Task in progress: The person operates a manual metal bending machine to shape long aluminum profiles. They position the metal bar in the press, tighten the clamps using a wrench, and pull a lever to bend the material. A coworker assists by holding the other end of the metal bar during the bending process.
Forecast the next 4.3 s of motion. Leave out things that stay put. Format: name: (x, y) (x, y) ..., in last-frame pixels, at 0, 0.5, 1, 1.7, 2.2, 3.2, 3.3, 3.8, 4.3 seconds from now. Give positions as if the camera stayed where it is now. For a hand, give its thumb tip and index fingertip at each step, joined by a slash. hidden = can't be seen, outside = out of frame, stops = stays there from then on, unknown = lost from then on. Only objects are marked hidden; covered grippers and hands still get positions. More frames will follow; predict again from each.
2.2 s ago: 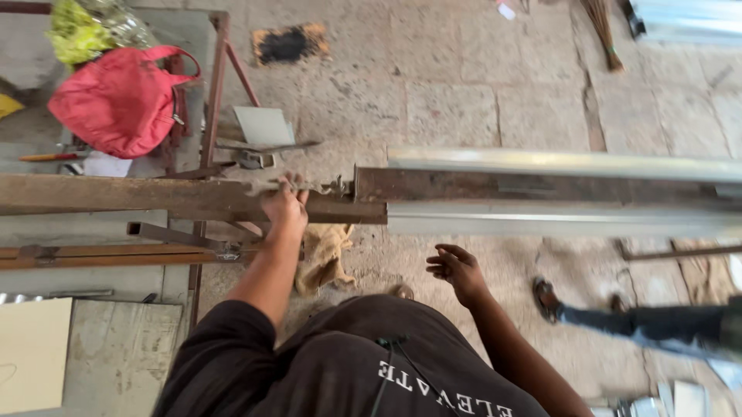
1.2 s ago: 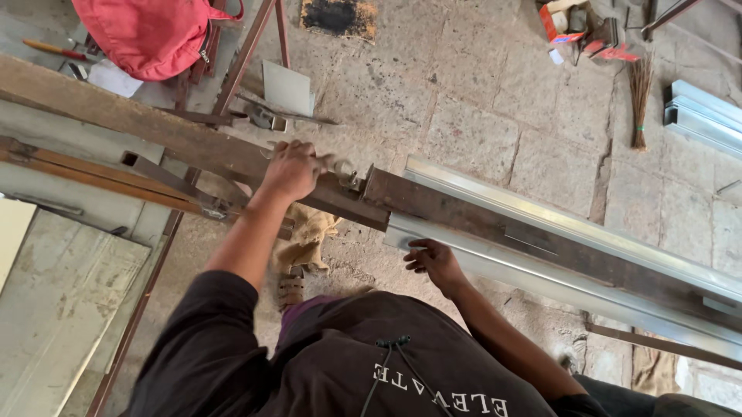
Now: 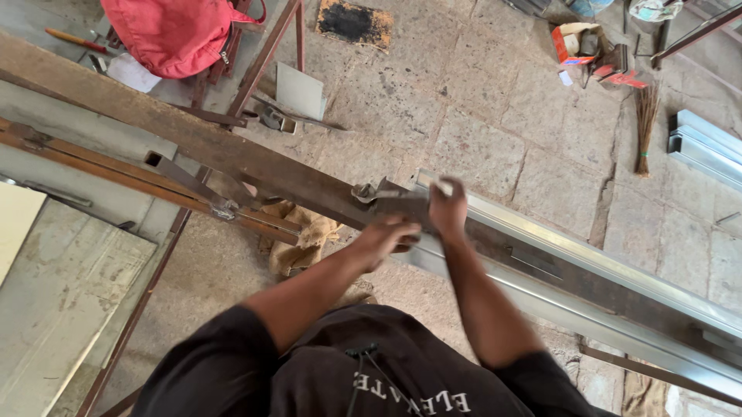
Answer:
long silver open-end wrench: hidden hidden (395, 135) (353, 176) (317, 162) (303, 162) stops
short steel clamp wrench: (365, 192) (365, 192) (365, 192) (379, 186) (385, 184) (385, 183) (378, 180) stops
left hand: (413, 225)/(408, 221) (255, 207)/(257, 210) (311, 188)/(311, 193) (335, 208)/(333, 187) (306, 170)/(328, 165) (394, 192)/(382, 142) (385, 172)/(375, 137) (385, 180)/(374, 148) (372, 183)/(361, 162)
right hand: (429, 184)/(436, 181) (315, 216)/(300, 196) (377, 141)/(385, 129) (364, 147)/(358, 142) (377, 181)/(404, 157) (429, 191)/(437, 174) (430, 192)/(436, 177) (422, 187)/(424, 173) (372, 199)/(382, 161)

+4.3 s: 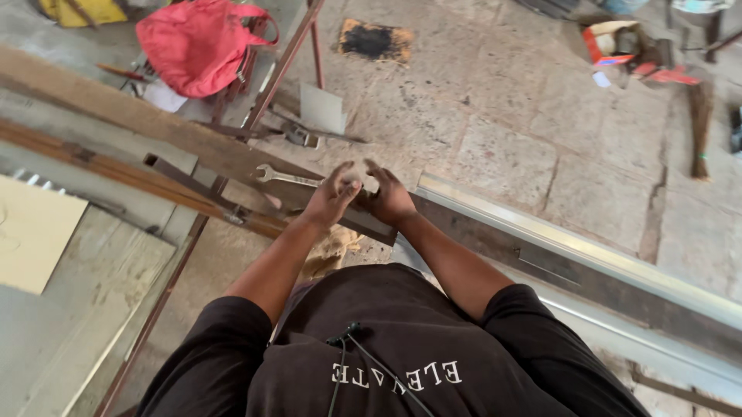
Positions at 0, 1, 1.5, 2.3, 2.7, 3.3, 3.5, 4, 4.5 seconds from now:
left hand: (355, 182)/(347, 163) (342, 188)/(339, 190) (315, 170)/(317, 170) (345, 150)/(354, 153) (348, 145)/(353, 133) (350, 136)/(352, 148) (345, 134)/(349, 135) (336, 119)/(337, 112) (289, 108)/(282, 99)
right hand: (362, 200)/(370, 161) (398, 193)/(404, 154) (435, 216)/(436, 196) (436, 245)/(441, 230) (435, 254)/(439, 240) (438, 265)/(442, 252) (436, 267)/(440, 256) (435, 272)/(439, 261) (450, 289)/(455, 278)

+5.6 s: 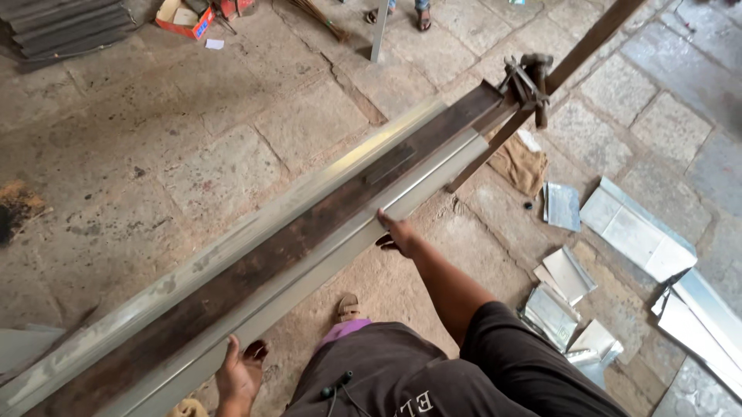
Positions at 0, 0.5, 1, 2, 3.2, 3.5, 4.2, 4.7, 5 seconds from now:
long silver sheet-metal profile: (311, 275) (323, 256) (410, 233) (476, 315) hidden hidden hidden hidden hidden
left hand: (229, 332)/(241, 328) (222, 339)/(223, 331) (208, 325)/(214, 321) (351, 327)/(348, 326) (447, 299)/(432, 283) (422, 297)/(406, 281) (350, 332)/(343, 322) (268, 324)/(274, 330) (121, 313)/(131, 309)
right hand: (381, 209)/(379, 221) (390, 214)/(384, 226) (393, 243)/(392, 251) (521, 335)/(513, 337) (527, 415)/(524, 409) (554, 410)/(554, 404) (473, 316)/(470, 305) (394, 215)/(387, 216) (340, 149)/(327, 153)

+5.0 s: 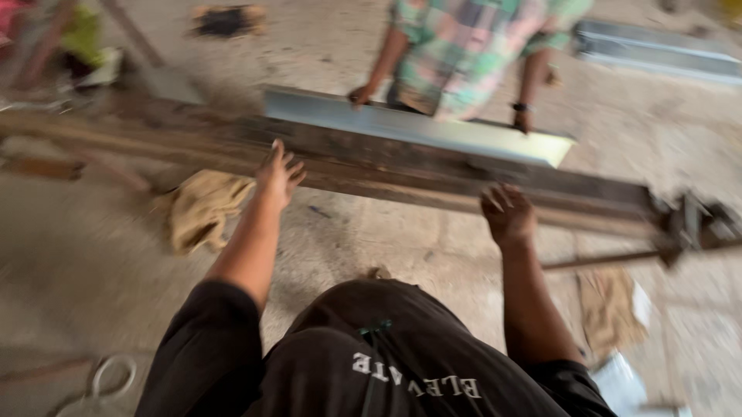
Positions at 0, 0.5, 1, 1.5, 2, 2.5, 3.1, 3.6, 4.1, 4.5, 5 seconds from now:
long silver sheet-metal profile: (417, 127) (417, 127) (417, 127) (417, 127) (417, 127) (417, 127) (383, 200) (368, 215) (345, 159) stops
dark steel clamping beam with handles: (377, 153) (394, 151) (410, 139) (426, 148) (428, 148) (402, 154) (329, 130) stops
left hand: (278, 146)/(279, 150) (264, 125)/(284, 139) (260, 125)/(284, 139) (268, 134)/(289, 151) (268, 133)/(288, 149) (279, 143)/(293, 151) (309, 202)/(298, 199) (287, 241)/(274, 218) (165, 298)/(163, 293) (116, 288)/(119, 287) (32, 241)/(40, 243)
right hand: (516, 193)/(501, 186) (525, 163)/(514, 167) (553, 160)/(545, 168) (552, 163)/(547, 179) (549, 169)/(538, 178) (530, 180)/(523, 186) (478, 210)/(492, 201) (462, 219)/(477, 212) (268, 247)/(269, 236) (170, 199)/(174, 190) (52, 164)/(59, 155)

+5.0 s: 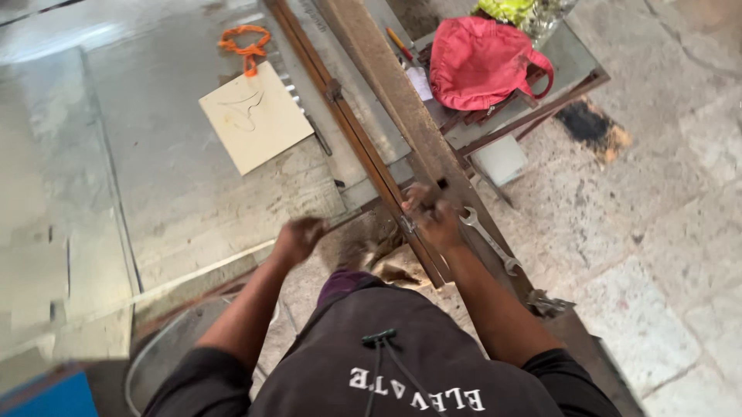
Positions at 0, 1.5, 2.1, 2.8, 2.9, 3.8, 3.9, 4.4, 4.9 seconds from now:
rusty orange bending bar with lever handles: (334, 93) (342, 124) (351, 113) (350, 120) (350, 127) (407, 196) (428, 227) (482, 337) outside
left hand: (326, 226)/(323, 221) (342, 90)/(339, 91) (356, 80)/(349, 83) (355, 88)/(354, 95) (357, 98)/(353, 99) (426, 174)/(424, 182) (459, 217)/(452, 224) (398, 204)/(386, 187) (480, 288)/(490, 264)
right hand: (409, 208)/(418, 200) (465, 240)/(463, 261) (479, 247)/(477, 268) (484, 251)/(486, 276) (488, 264)/(487, 287) outside outside outside unknown

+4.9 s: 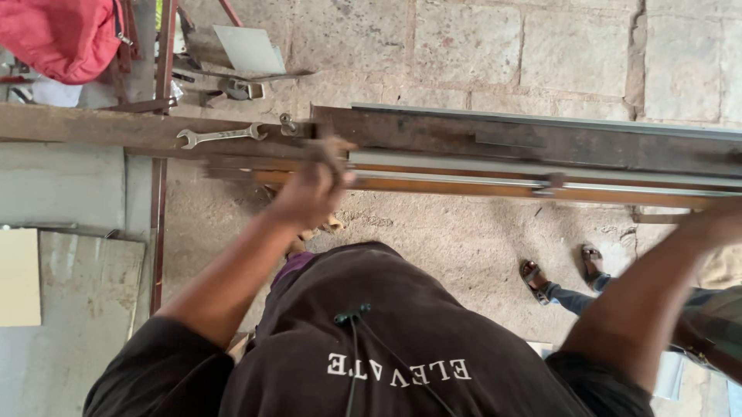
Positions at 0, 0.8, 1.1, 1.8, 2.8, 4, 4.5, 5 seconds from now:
short steel clamp wrench: (290, 125) (290, 125) (290, 125) (304, 111) (316, 117) (315, 127) stops
rusty orange bending bar with lever handles: (551, 185) (640, 187) (642, 180) (626, 146) (610, 150) (608, 184) (606, 184) (608, 176)
left hand: (350, 174)/(342, 147) (371, 208)/(369, 189) (310, 144)/(296, 138) (308, 111)/(302, 93) (315, 111)/(318, 94) (310, 111)/(310, 100) (313, 121)/(317, 104) (313, 114)/(315, 101)

